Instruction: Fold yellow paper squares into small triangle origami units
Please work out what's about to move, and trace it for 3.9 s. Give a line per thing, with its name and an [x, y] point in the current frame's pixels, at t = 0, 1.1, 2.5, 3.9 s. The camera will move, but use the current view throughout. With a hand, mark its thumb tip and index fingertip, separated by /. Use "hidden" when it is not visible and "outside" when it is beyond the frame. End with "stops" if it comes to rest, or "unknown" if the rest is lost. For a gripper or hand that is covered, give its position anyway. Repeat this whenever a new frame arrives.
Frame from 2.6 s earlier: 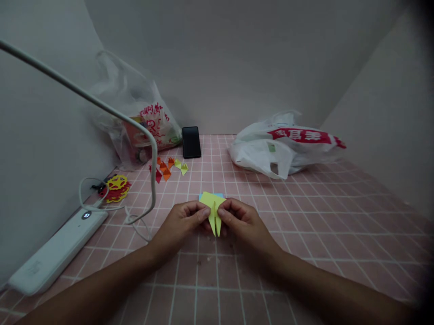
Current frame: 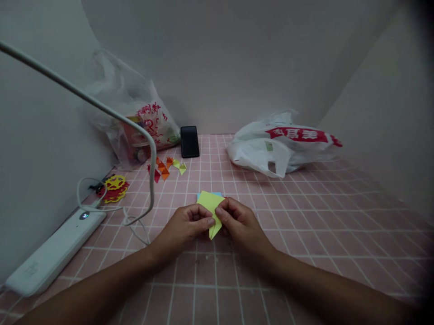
left hand: [218, 220]/[211, 222] [212, 211]/[210, 215] [215, 222]/[210, 226] [215, 221]/[216, 210]

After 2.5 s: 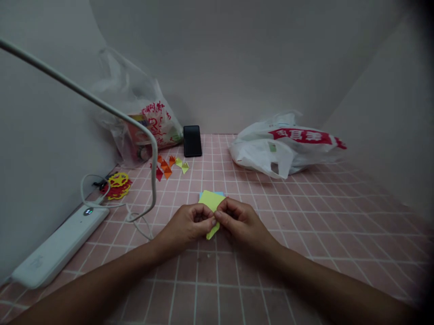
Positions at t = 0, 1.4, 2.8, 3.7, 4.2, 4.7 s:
folded yellow origami paper: [214, 226] [219, 215] [214, 211] stops
left hand: [217, 221]/[212, 225] [218, 220]/[219, 209] [206, 211]/[209, 215] [212, 216]/[213, 212] [214, 214]/[212, 210] [215, 209]/[210, 205]
right hand: [213, 214]/[222, 221] [220, 200]/[224, 214] [223, 215]/[220, 219] [225, 215]/[225, 223] [221, 218]/[217, 220] [219, 216]/[218, 211]

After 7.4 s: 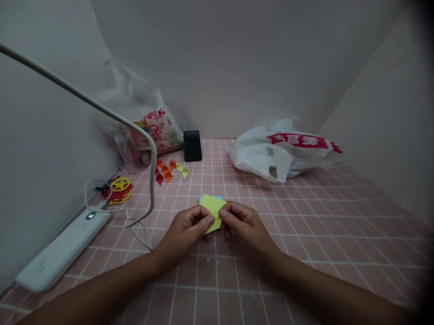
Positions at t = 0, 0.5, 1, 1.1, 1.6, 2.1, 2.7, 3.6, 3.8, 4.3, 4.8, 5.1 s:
left hand: [217, 217]/[214, 227] [217, 221]/[213, 230] [216, 218]/[210, 229] [216, 218]/[211, 229] [217, 217]/[211, 226] [219, 224]/[212, 230] [218, 216]/[211, 223] [215, 214]/[211, 224] [214, 213]/[210, 224] [214, 215]/[211, 220] stops
right hand: [219, 209]/[224, 224] [220, 207]/[223, 221] [223, 203]/[227, 218] [224, 202]/[228, 217] [216, 210]/[222, 222] [216, 211]/[222, 226] [215, 212]/[222, 220] [214, 214]/[218, 221] [213, 214]/[217, 222] [213, 218]/[218, 223] [216, 219]/[218, 220] [217, 225]/[217, 221]

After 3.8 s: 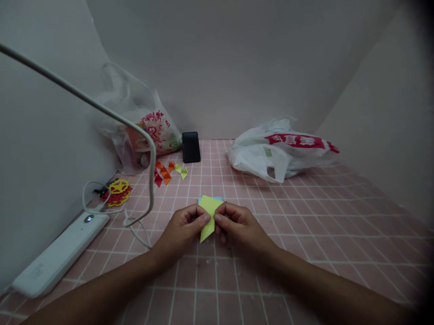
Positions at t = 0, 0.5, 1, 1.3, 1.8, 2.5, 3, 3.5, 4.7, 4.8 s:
right hand: [212, 215]/[216, 223] [211, 220]/[216, 225] [215, 220]/[217, 221] [216, 226]/[216, 222] [218, 228]/[214, 226] [218, 229]/[211, 229] [221, 229]/[208, 214] [218, 221]/[218, 234] [214, 227]/[209, 224] [215, 227]/[208, 222]

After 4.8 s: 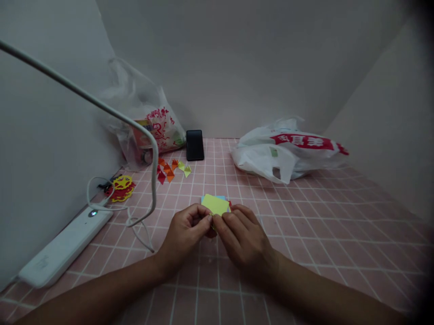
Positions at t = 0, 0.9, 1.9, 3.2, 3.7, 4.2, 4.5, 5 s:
left hand: [216, 218]/[212, 221] [217, 216]/[212, 219] [212, 212]/[211, 220] [213, 214]/[213, 220] [214, 213]/[213, 219] [211, 210]/[210, 215] stops
right hand: [219, 227]/[212, 221] [217, 229]/[211, 230] [224, 210]/[222, 216] [215, 218]/[217, 231] [215, 218]/[218, 230] [215, 213]/[217, 225] [212, 221]/[221, 226] [209, 225]/[218, 232]

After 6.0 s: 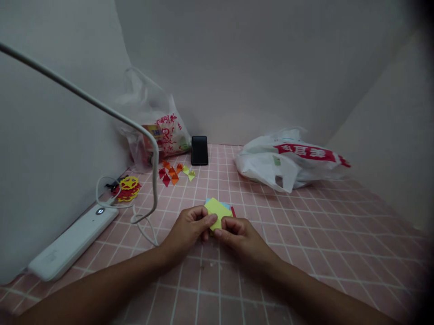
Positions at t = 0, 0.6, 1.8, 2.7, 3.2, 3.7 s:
folded yellow origami paper: [216, 222] [215, 223] [217, 232] [217, 235] [215, 232] [214, 227]
right hand: [211, 229]/[219, 240] [215, 223]/[219, 236] [218, 219]/[222, 229] [218, 225]/[222, 234] [214, 226]/[222, 231] [212, 230]/[222, 231]

